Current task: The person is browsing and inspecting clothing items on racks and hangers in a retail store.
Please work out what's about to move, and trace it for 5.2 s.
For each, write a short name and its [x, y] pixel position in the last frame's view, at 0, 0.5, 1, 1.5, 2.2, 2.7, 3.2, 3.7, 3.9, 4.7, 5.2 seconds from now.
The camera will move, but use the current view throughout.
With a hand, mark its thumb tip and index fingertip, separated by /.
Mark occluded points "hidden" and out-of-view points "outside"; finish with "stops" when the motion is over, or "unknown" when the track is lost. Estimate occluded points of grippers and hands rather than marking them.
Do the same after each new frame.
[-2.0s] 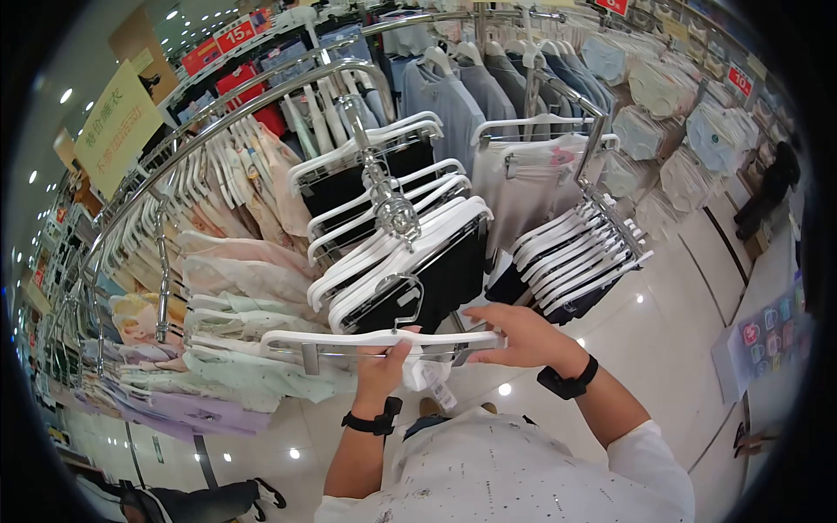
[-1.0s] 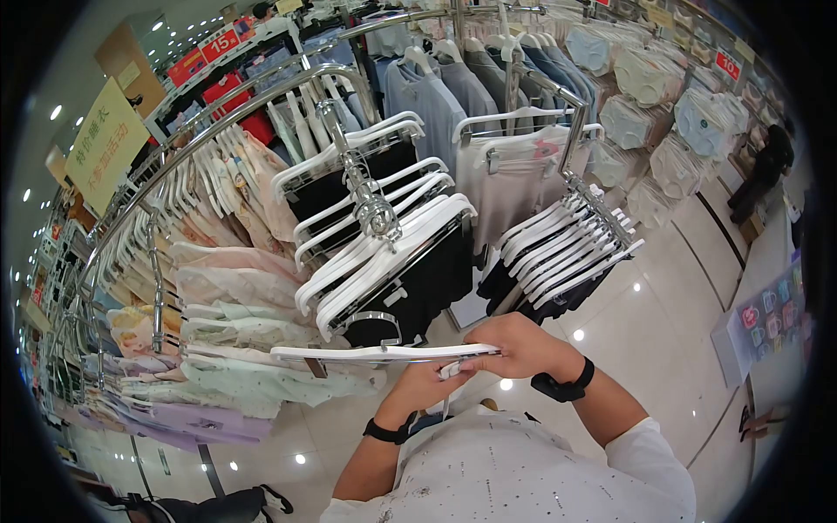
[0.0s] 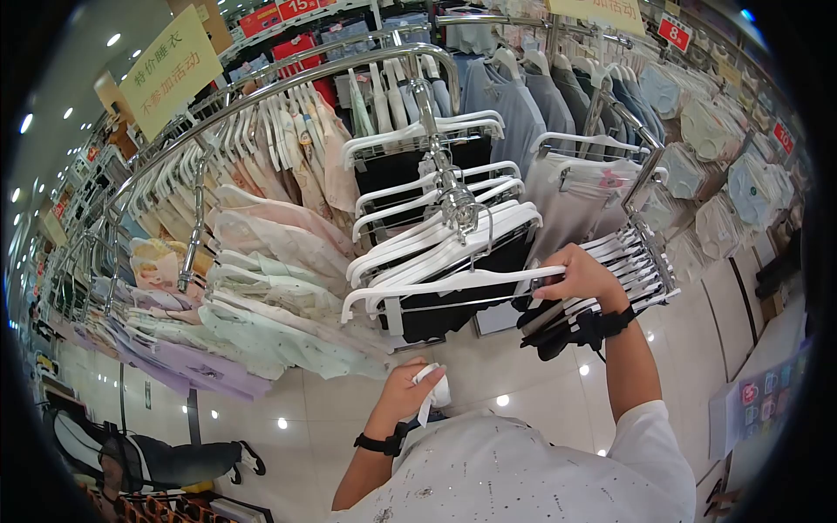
white clip hanger: [456, 282] [453, 270] stops
white undershorts with tag: [434, 388] [447, 388] [474, 365] [505, 354] [490, 343] [487, 340] [487, 339] [487, 343] [486, 345] [489, 337] [491, 346]
left hand: [443, 368]/[440, 381] [453, 363]/[449, 373] [484, 343]/[481, 353] [470, 332]/[466, 334] [430, 319]/[434, 333] [431, 308]/[439, 329] [415, 320]/[422, 339] [392, 327]/[400, 344] [397, 329]/[399, 351] [414, 316]/[420, 334] [413, 321]/[412, 345]
right hand: [537, 293]/[547, 286] [528, 277]/[535, 263] [527, 329]/[533, 314] [555, 329]/[552, 336] [553, 297]/[548, 305] [554, 286]/[551, 307] [570, 285]/[569, 303] [581, 294]/[578, 306] [578, 296]/[577, 310] [567, 289]/[560, 307] [578, 292]/[566, 310]

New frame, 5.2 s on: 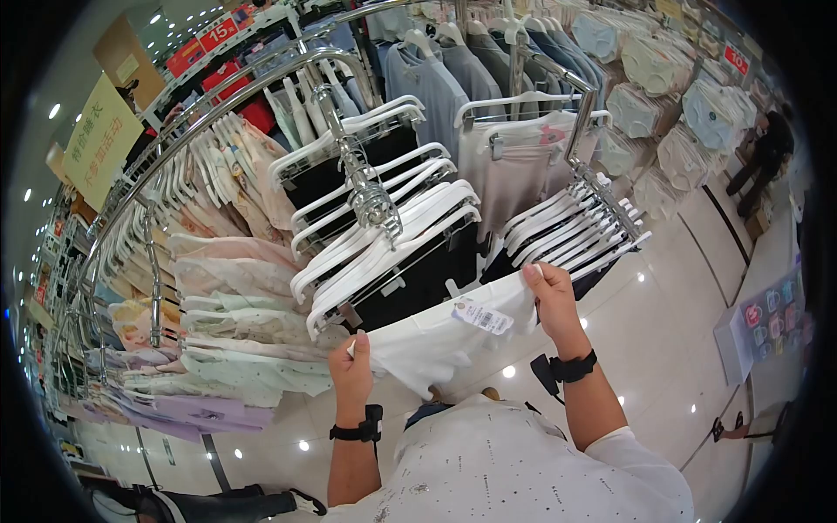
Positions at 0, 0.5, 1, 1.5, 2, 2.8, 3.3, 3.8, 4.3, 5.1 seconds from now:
white undershorts with tag: [445, 339] [442, 324] [442, 336] [450, 331] [441, 372] [469, 325] [466, 319] [458, 316] [445, 319] [453, 322]
left hand: [360, 329]/[368, 351] [329, 336]/[344, 352] [327, 343]/[337, 366] [395, 323]/[397, 332] [448, 327]/[440, 332] [429, 357]/[426, 351] [375, 344]/[376, 355] [345, 340]/[352, 357] [330, 325]/[349, 320] [343, 330]/[356, 330]
right hand: [527, 263]/[520, 284] [562, 247]/[552, 263] [566, 251]/[556, 271] [517, 278]/[524, 279] [444, 348]/[443, 335] [520, 267]/[514, 277] [573, 240]/[563, 246] [579, 243]/[569, 249] [562, 241]/[552, 251] [563, 244]/[553, 254]

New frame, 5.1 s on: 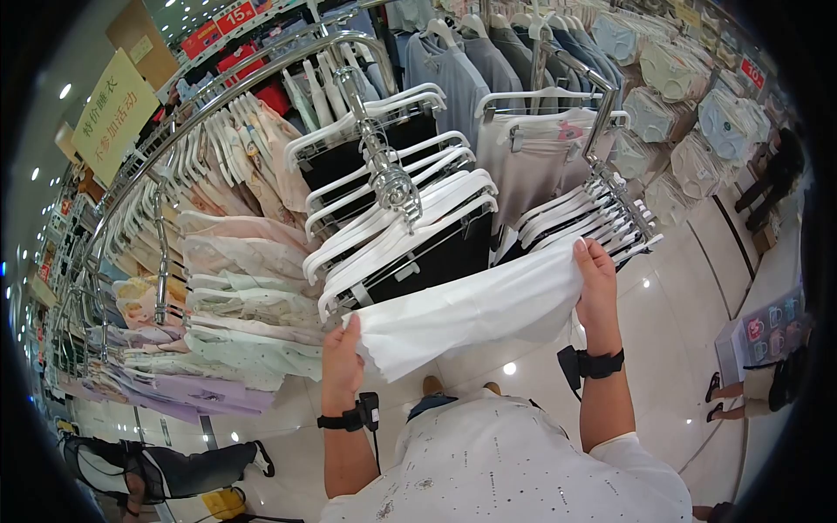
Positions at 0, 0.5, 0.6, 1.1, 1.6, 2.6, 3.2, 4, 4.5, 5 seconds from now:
white undershorts with tag: [467, 310] [516, 303] [506, 312] [470, 341] [475, 331] [484, 331] [487, 336] [485, 328] [490, 335] [473, 339]
left hand: [354, 313]/[367, 314] [440, 325]/[441, 316] [460, 322]/[458, 306] [466, 316]/[467, 318] [459, 322]/[459, 323] [434, 319]/[419, 341] [440, 328]/[427, 343] [484, 376]/[489, 370] [470, 348]/[469, 307] [435, 329]/[431, 326]
right hand: [580, 238]/[569, 247] [510, 282]/[505, 289] [501, 296]/[497, 302] [482, 307]/[480, 316] [484, 294]/[477, 308] [527, 267]/[529, 296] [522, 272]/[523, 299] [500, 271]/[492, 296] [528, 265]/[529, 302] [512, 278]/[535, 289]

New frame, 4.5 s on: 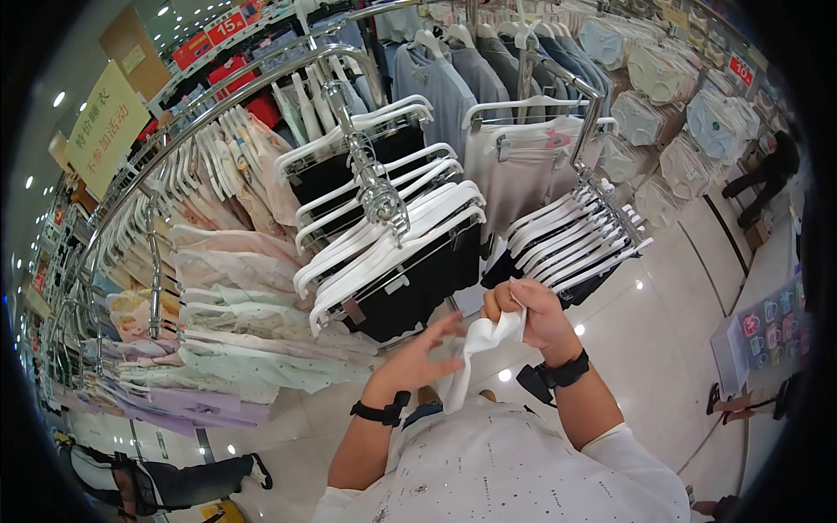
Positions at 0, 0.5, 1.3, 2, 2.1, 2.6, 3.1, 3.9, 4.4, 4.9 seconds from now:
white undershorts with tag: [480, 345] [464, 349] [439, 342] [438, 345] [439, 347] [446, 352] [467, 348] [458, 344] [452, 359] [457, 338]
left hand: [461, 358]/[459, 318] [426, 341]/[422, 338] [372, 307]/[384, 305] [369, 306]/[381, 304] [369, 307]/[380, 306] [435, 327]/[441, 327] [458, 343]/[452, 318] [430, 339]/[439, 335] [439, 340]/[445, 335] [404, 329]/[397, 345]
right hand: [516, 275]/[518, 312] [501, 289]/[524, 298] [497, 323]/[485, 310] [495, 329]/[490, 327] [496, 328]/[493, 328] [458, 355]/[451, 320] [474, 306]/[474, 305] [494, 316]/[489, 312] [466, 331]/[469, 337] [499, 283]/[507, 305]

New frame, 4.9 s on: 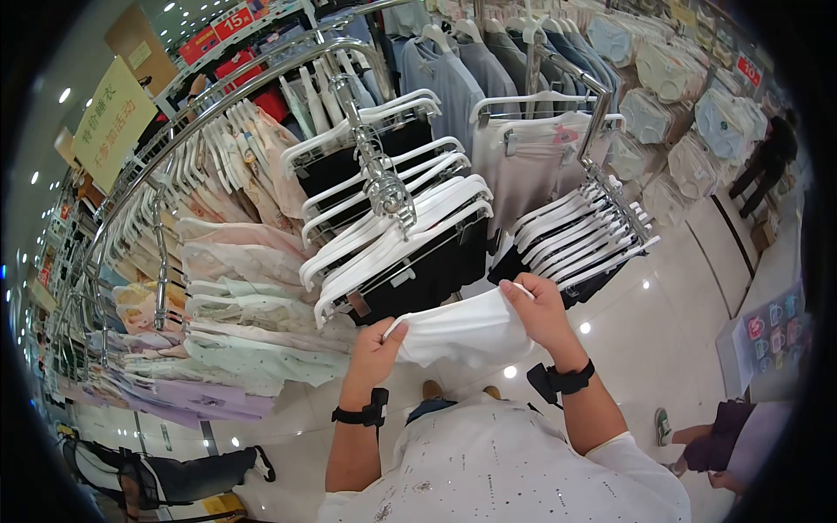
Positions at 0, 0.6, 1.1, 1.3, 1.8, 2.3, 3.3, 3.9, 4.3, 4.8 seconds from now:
white undershorts with tag: [462, 332] [456, 320] [453, 326] [447, 327] [426, 326] [400, 321] [337, 313] [337, 316] [335, 318] [353, 332]
left hand: [409, 322]/[402, 339] [384, 319]/[372, 342] [378, 333]/[363, 351] [363, 333]/[349, 353] [340, 332]/[336, 352] [313, 326]/[322, 337] [257, 306]/[271, 316] [256, 312]/[267, 321] [248, 317]/[259, 327] [285, 368]/[284, 358]
right hand: [505, 277]/[512, 300] [528, 258]/[532, 283] [529, 259]/[533, 281] [529, 256]/[533, 279] [517, 251]/[523, 273] [477, 260]/[486, 279] [430, 247]/[440, 266] [419, 250]/[427, 264] [422, 250]/[429, 262] [410, 290]/[417, 295]

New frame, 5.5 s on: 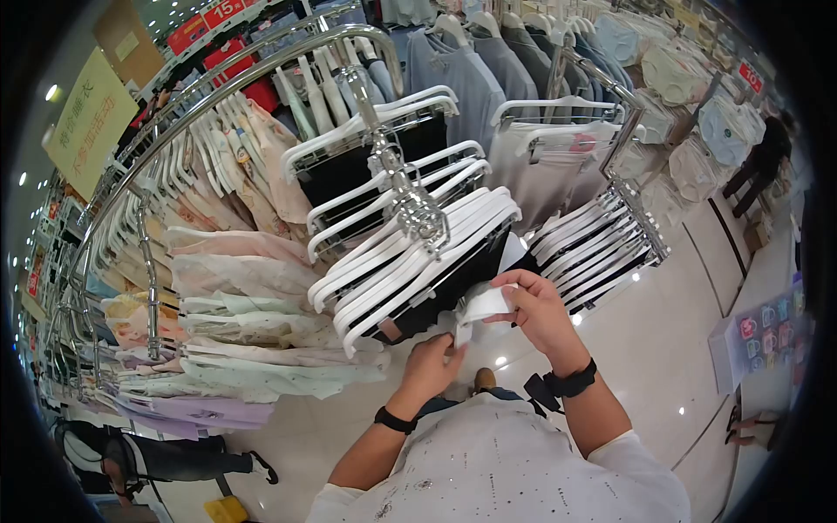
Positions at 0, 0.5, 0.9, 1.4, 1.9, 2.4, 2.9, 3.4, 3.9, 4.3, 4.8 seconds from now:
white undershorts with tag: [479, 311] [481, 331] [478, 330] [474, 327] [475, 338] [472, 333] [465, 338] [467, 339] [456, 333] [466, 332] [492, 361]
left hand: [468, 347]/[453, 339] [438, 333]/[436, 341] [432, 355]/[422, 356] [395, 341]/[400, 346] [389, 339]/[398, 348] [413, 357]/[413, 353] [387, 339]/[398, 334] [413, 329]/[429, 323] [404, 300]/[423, 291] [431, 304]/[422, 288] [496, 354]/[484, 340]
right hand: [506, 286]/[494, 275] [533, 283]/[535, 291] [540, 267]/[536, 278] [543, 261]/[539, 278] [544, 262]/[540, 279] [542, 256]/[534, 270] [537, 254]/[531, 270] [527, 271]/[525, 285] [513, 358]/[511, 343] [511, 344]/[517, 348] [482, 313]/[497, 336]

